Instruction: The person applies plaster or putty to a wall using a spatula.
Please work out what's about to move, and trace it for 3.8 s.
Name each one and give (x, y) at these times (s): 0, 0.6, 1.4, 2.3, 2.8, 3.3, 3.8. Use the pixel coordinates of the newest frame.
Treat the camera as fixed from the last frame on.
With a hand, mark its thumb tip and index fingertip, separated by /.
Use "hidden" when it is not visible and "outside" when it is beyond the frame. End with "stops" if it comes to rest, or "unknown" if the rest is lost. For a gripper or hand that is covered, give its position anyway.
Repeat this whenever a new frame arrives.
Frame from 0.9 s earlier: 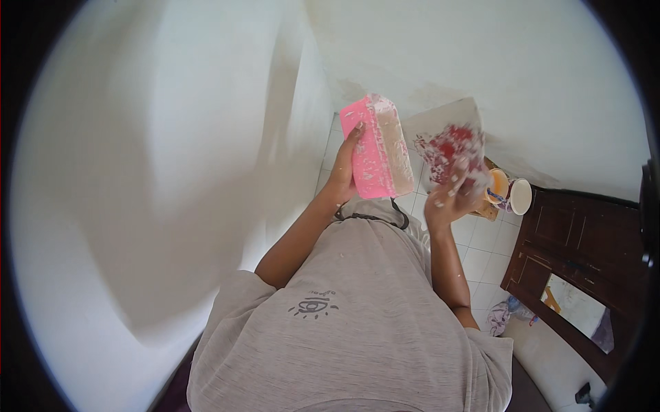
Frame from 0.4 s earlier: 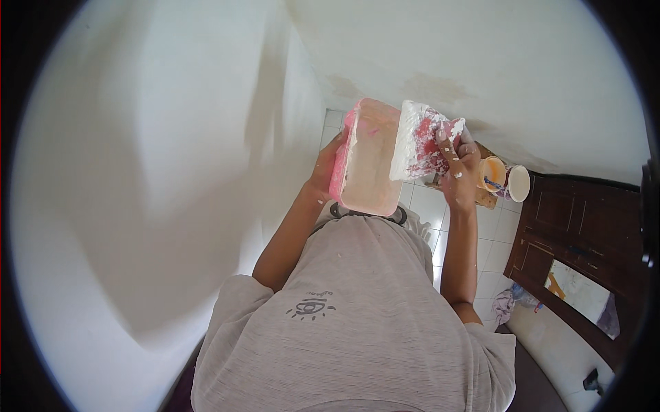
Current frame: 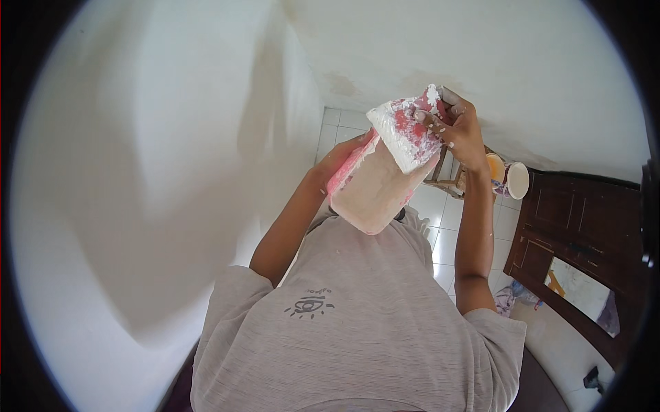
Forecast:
pink plastic tub: (377, 183) (385, 192) (358, 147) (357, 144) (338, 138) (340, 187) (330, 199)
red putty spatula: (409, 129) (407, 123) (388, 108) (387, 127) (387, 146) (366, 143) (337, 97)
left hand: (368, 128)/(392, 138) (385, 147)/(396, 152) (328, 118)/(360, 117) (338, 112)/(360, 115) (320, 116)/(336, 120) (324, 176)/(338, 174) (317, 193)/(325, 192)
right hand: (418, 113)/(422, 103) (413, 105)/(415, 96) (404, 113)/(411, 103) (400, 134)/(405, 123) (399, 142)/(400, 132) (371, 144)/(370, 142) (348, 98)/(343, 95)

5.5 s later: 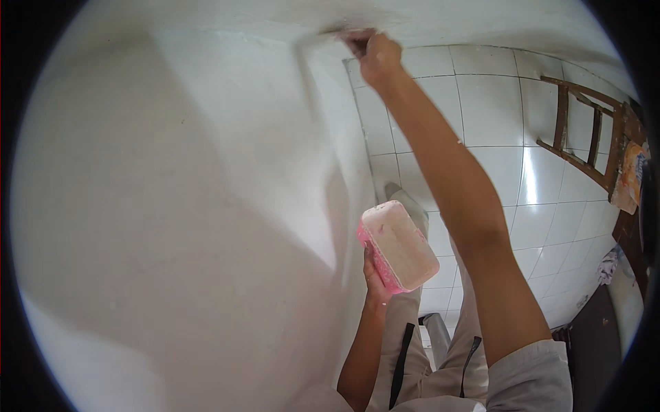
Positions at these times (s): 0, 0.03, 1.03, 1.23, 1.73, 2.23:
pink plastic tub: (398, 247) (394, 247) (389, 243) (385, 242) (386, 243) (392, 238)
red putty spatula: (349, 36) (344, 30) (349, 64) (376, 30) (332, 40) (340, 29)
right hand: (359, 39)/(348, 36) (360, 30)/(349, 27) (362, 50)/(354, 50) (390, 32)/(378, 28) (337, 49)/(335, 47) (364, 44)/(364, 34)

